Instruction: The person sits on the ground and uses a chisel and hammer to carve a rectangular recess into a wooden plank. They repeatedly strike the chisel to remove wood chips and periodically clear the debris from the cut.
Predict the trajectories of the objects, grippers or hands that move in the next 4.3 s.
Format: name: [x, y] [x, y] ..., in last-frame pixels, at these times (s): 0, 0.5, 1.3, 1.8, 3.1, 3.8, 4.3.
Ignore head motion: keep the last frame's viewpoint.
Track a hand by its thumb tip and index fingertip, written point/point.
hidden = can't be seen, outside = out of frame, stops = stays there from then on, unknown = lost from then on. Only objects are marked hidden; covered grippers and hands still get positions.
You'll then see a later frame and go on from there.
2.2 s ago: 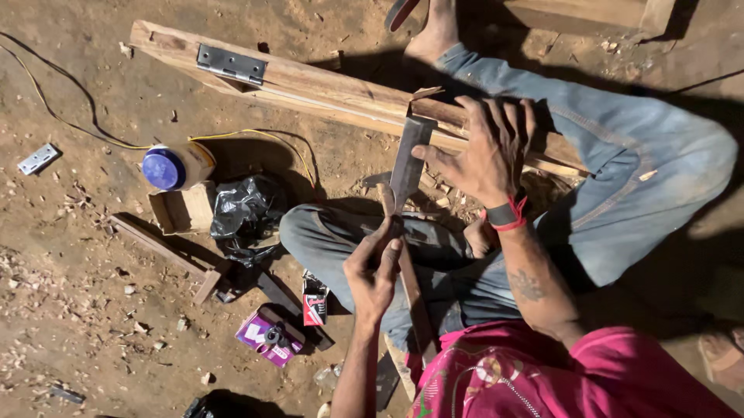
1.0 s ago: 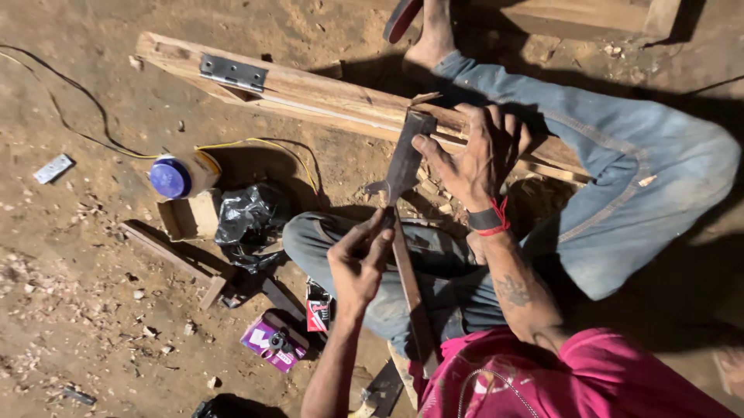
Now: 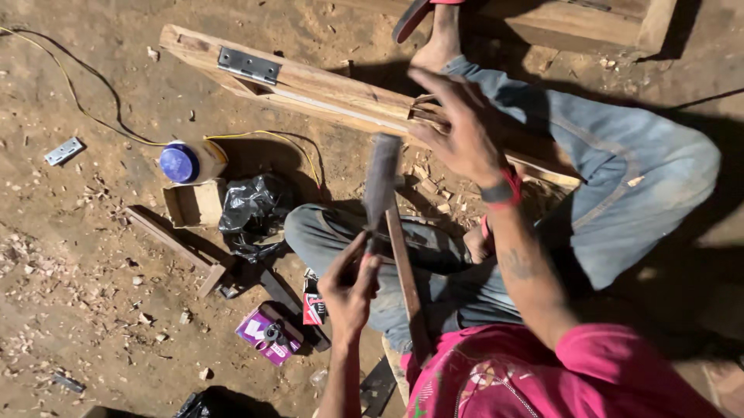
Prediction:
wide chisel with orange handle: [372, 230] [358, 242] [391, 120] [379, 113] [401, 58] [486, 59] [559, 60]
hammer with wooden handle: [402, 262] [402, 262] [402, 262] [406, 264] [326, 273] [343, 183] [390, 273]
left hand: [374, 257]/[363, 233] [365, 270]/[347, 248] [392, 152]/[349, 119] [407, 236]/[384, 219] [352, 269]/[308, 241] [325, 179]/[334, 143] [393, 243]/[373, 210]
right hand: [415, 126]/[431, 76] [418, 95]/[417, 96] [366, 163]/[343, 65] [338, 176]/[351, 115] [360, 102]/[376, 77] [374, 71]/[382, 62] [718, 52]/[647, 72]

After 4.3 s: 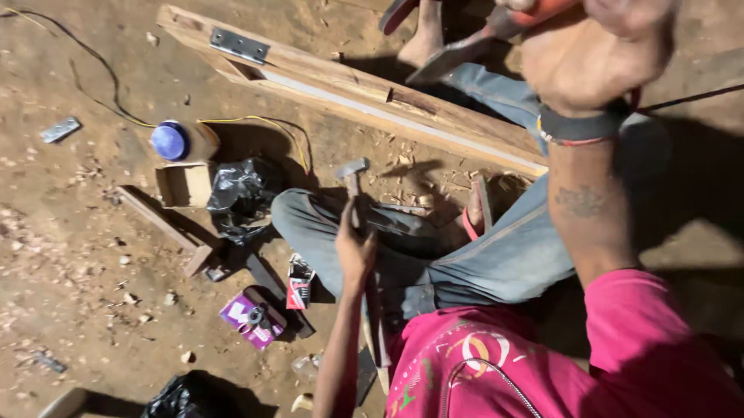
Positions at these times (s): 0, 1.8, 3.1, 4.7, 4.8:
wide chisel with orange handle: [494, 31] [451, 57] [448, 43] [442, 34] [395, 41]
hammer with wooden handle: [365, 255] [349, 119] hidden [180, 124] [199, 138]
left hand: [370, 228]/[351, 195] [400, 47]/[420, 9] unknown
right hand: [619, 19]/[570, 43] [455, 14]/[456, 33] [452, 8]/[446, 20] [517, 9]/outside [395, 39]/[397, 28]

